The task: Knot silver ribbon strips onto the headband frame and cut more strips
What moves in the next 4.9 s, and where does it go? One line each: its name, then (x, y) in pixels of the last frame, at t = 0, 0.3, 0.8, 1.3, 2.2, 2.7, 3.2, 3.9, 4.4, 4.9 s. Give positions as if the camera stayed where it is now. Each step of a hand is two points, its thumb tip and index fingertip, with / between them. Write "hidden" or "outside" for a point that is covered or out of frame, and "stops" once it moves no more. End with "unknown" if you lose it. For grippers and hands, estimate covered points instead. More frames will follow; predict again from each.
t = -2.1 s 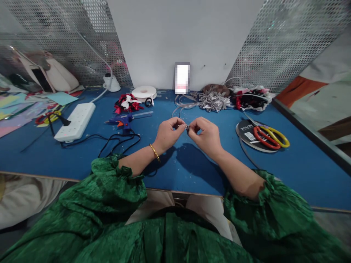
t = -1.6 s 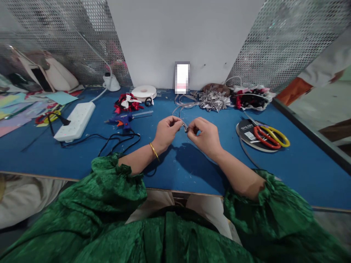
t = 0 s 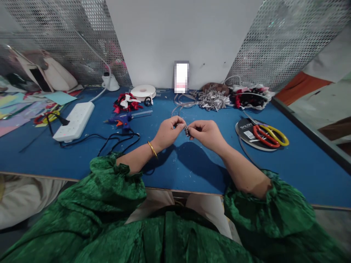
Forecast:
thin silver ribbon strip: (186, 129) (187, 130) (187, 127) (185, 128) (184, 128) (186, 128) (187, 133) (183, 134) (185, 124) (185, 122)
left hand: (184, 124)/(185, 127) (184, 125)/(185, 128) (184, 122)/(184, 125) (185, 123)/(184, 126) (185, 123)/(184, 126) (187, 125)/(185, 128) (187, 130)/(186, 134) (185, 131)/(184, 133) (183, 117)/(185, 125) (188, 126)/(185, 131)
right hand: (190, 130)/(188, 135) (192, 132)/(192, 136) (191, 127)/(189, 131) (188, 128)/(187, 133) (186, 127)/(187, 131) (189, 127)/(189, 133) (189, 131)/(191, 138) (187, 137)/(189, 142) (190, 126)/(191, 132) (190, 127)/(191, 132)

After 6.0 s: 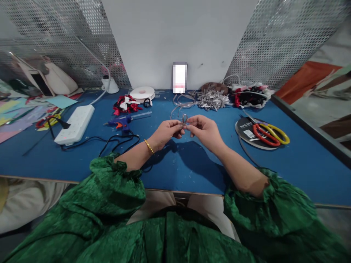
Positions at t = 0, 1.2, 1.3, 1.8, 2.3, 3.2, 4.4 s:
left hand: (188, 126)/(186, 130) (188, 125)/(183, 130) (187, 125)/(184, 130) (187, 128)/(184, 130) (188, 130)/(184, 132) (189, 135)/(184, 136) (184, 135)/(183, 131)
right hand: (186, 126)/(188, 124) (189, 128)/(189, 130) (189, 128)/(189, 132) (189, 127)/(191, 131) (188, 128)/(187, 129) (190, 131)/(190, 135) (191, 128)/(184, 127)

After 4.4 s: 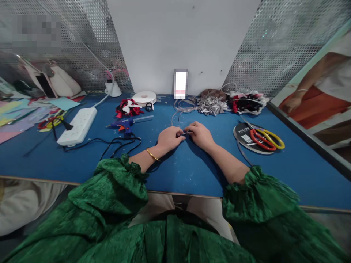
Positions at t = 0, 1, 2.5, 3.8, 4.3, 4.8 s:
thin silver ribbon strip: (185, 133) (186, 130) (187, 137) (186, 130) (187, 125) (187, 130)
left hand: (184, 138)/(183, 135) (183, 133)/(184, 129) (190, 137)/(186, 139) (182, 127)/(182, 125) (178, 122)/(181, 119) (188, 132)/(188, 131)
right hand: (192, 132)/(184, 130) (191, 131)/(189, 132) (188, 131)/(193, 138) (189, 128)/(197, 135) (195, 124)/(194, 127) (189, 129)/(190, 133)

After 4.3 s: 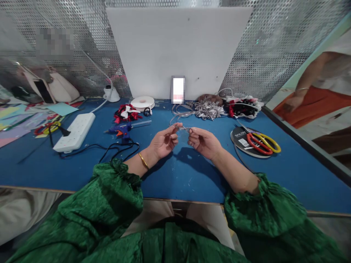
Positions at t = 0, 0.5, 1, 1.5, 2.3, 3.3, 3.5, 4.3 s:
thin silver ribbon strip: (185, 130) (185, 135) (187, 136) (186, 140) (185, 142) (189, 142) (188, 140) (186, 139)
left hand: (176, 127)/(179, 125) (186, 137)/(185, 136) (187, 140)/(187, 139) (185, 142)/(185, 143) (185, 135)/(184, 143) (186, 143)/(185, 146) (186, 140)/(184, 143) (184, 139)/(184, 141)
right hand: (192, 129)/(191, 132) (187, 134)/(188, 137) (191, 136)/(186, 134) (187, 142)/(185, 140) (189, 141)/(187, 140) (190, 144)/(185, 140) (186, 139)/(186, 136) (185, 137)/(190, 145)

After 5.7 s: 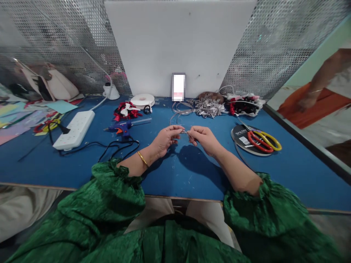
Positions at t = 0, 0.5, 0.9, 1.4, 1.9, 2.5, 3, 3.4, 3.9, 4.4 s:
left hand: (183, 131)/(183, 129) (186, 135)/(185, 132) (186, 135)/(186, 139) (188, 135)/(184, 138) (187, 139)/(183, 139) (186, 130)/(183, 130) (186, 131)/(183, 135) (186, 129)/(183, 131) stops
right hand: (188, 132)/(193, 140) (190, 131)/(197, 138) (188, 132)/(195, 141) (189, 135)/(192, 143) (188, 136)/(193, 141) (189, 132)/(190, 137) (190, 130)/(190, 134) (188, 129)/(190, 133) (188, 131)/(190, 132) (195, 121)/(192, 129)

